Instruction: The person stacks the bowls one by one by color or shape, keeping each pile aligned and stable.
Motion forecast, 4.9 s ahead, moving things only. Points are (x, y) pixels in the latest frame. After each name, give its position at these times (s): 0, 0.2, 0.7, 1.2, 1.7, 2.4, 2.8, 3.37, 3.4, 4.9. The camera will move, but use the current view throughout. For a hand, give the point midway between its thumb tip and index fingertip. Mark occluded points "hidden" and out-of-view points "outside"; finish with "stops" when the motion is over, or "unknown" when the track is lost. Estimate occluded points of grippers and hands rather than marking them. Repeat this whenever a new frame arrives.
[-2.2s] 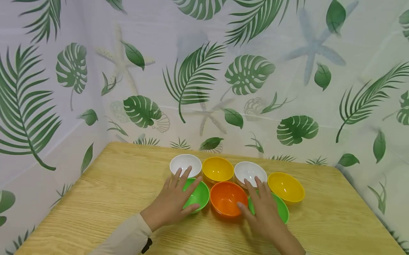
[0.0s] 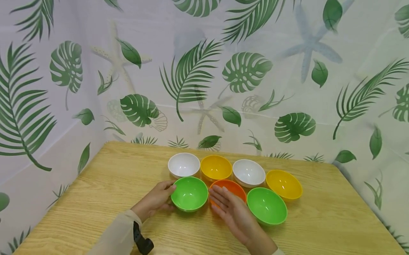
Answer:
green plastic bowl: (190, 194) (190, 194) (189, 193) (186, 191) (191, 188) (198, 191) (202, 192) (211, 192) (212, 192) (233, 216)
left hand: (187, 179) (186, 179) (185, 179) (182, 177) (185, 175) (192, 174) (195, 175) (204, 182) (204, 183) (223, 203)
right hand: (224, 181) (223, 182) (223, 182) (221, 182) (217, 186) (219, 186) (219, 189) (230, 190) (231, 190) (251, 210)

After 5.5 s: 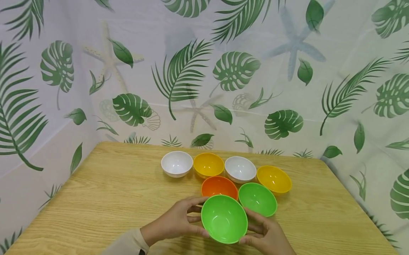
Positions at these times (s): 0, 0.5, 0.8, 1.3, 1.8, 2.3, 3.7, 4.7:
green plastic bowl: (224, 219) (224, 227) (223, 230) (222, 233) (222, 233) (223, 232) stops
left hand: (218, 207) (216, 214) (216, 218) (215, 220) (213, 219) (215, 214) (227, 187) (245, 172)
right hand: (244, 214) (243, 222) (242, 225) (241, 225) (241, 226) (242, 226) (258, 222) (285, 204)

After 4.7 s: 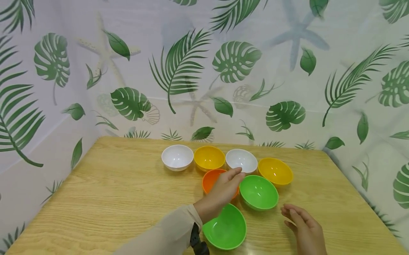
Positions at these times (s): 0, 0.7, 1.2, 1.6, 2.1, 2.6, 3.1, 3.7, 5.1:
left hand: (246, 166) (252, 169) (251, 170) (252, 170) (252, 170) (251, 170) (249, 169) (248, 169) (248, 175)
right hand: (286, 196) (289, 193) (289, 191) (280, 189) (276, 188) (277, 190) (277, 190) (278, 189) (278, 184)

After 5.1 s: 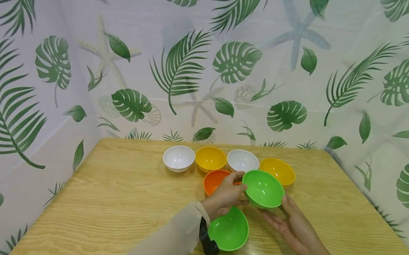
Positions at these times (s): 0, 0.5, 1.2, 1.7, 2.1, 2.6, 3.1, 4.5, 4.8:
green plastic bowl: (263, 189) (262, 188) (257, 185) (258, 185) (260, 185) (256, 188) (248, 192) (232, 210) (230, 215)
left hand: (250, 175) (248, 170) (244, 167) (245, 168) (245, 170) (243, 176) (237, 179) (224, 198) (222, 203)
right hand: (280, 184) (278, 183) (277, 181) (273, 183) (276, 183) (271, 185) (263, 188) (246, 205) (242, 209)

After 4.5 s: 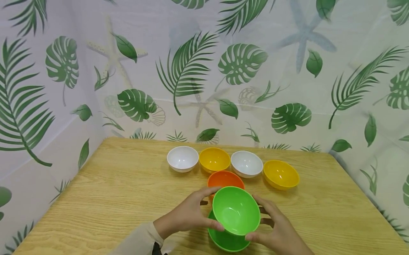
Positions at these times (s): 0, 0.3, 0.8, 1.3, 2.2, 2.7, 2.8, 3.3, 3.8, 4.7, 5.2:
green plastic bowl: (236, 211) (234, 216) (232, 223) stops
left hand: (229, 199) (227, 204) (225, 211) (225, 214) (224, 214) (224, 213) (224, 212) (223, 193) (214, 164) stops
right hand: (250, 206) (247, 210) (245, 217) (244, 219) (245, 218) (245, 218) (245, 217) (244, 204) (256, 179) (252, 177) (245, 178)

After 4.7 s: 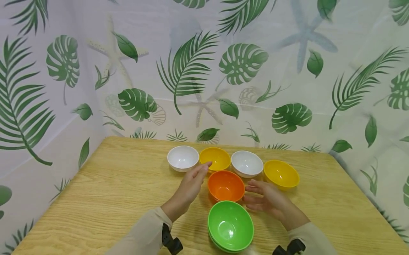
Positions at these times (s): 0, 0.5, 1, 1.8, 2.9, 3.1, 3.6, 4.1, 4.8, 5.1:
orange plastic bowl: (226, 186) (226, 186) (225, 186) (226, 186) (227, 180) (227, 178) (229, 176) (231, 181) (236, 188) (237, 194)
left hand: (216, 161) (216, 164) (214, 166) (217, 172) (216, 170) (219, 170) (220, 170) (222, 172) (226, 177) (227, 183)
right hand: (252, 177) (245, 178) (244, 179) (244, 179) (243, 179) (243, 178) (246, 175) (247, 178) (252, 184) (252, 189)

